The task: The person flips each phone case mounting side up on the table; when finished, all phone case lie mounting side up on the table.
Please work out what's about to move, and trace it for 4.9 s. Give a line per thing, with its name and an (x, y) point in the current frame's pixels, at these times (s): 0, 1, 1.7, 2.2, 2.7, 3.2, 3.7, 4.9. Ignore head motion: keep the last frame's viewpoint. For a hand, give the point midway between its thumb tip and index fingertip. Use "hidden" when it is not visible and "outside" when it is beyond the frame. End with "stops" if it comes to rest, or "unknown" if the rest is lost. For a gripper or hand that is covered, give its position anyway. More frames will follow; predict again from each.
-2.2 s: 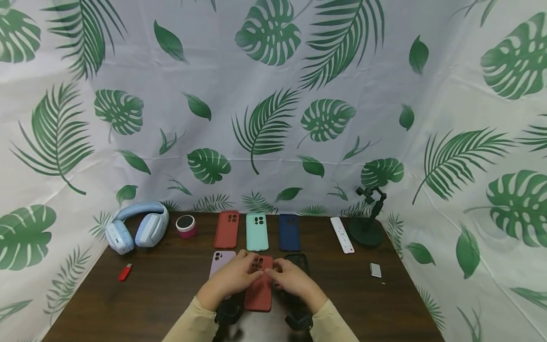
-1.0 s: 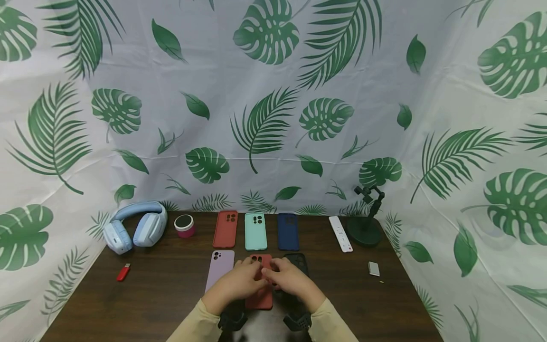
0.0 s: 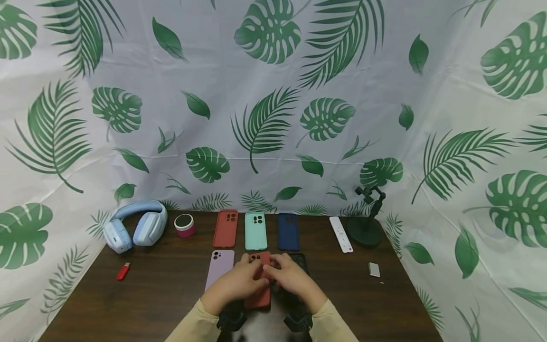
left hand: (268, 273) (261, 268) (260, 268) (254, 265) (252, 266) (259, 277) (258, 277) (226, 261)
right hand: (268, 262) (266, 261) (264, 272) (265, 271) (268, 270) (270, 267) (271, 266) (245, 268)

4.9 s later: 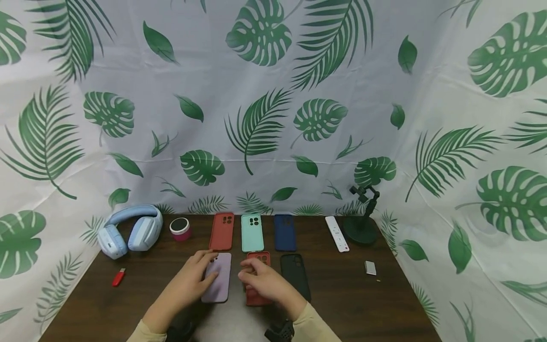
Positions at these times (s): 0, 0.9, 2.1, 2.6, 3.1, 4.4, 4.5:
left hand: (222, 263) (219, 270) (222, 279) (222, 278) (221, 277) (220, 270) (220, 269)
right hand: (242, 269) (233, 272) (231, 279) (231, 278) (229, 275) (220, 278) (219, 279)

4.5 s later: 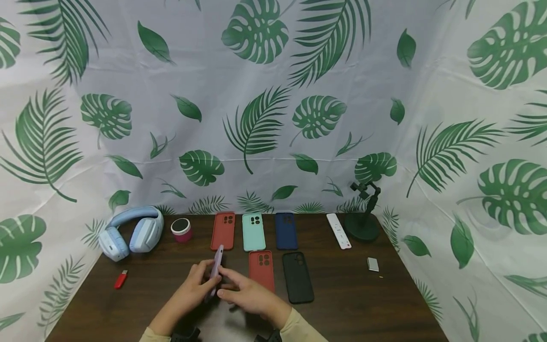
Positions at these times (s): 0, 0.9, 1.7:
left hand: (222, 269) (219, 267) (212, 283)

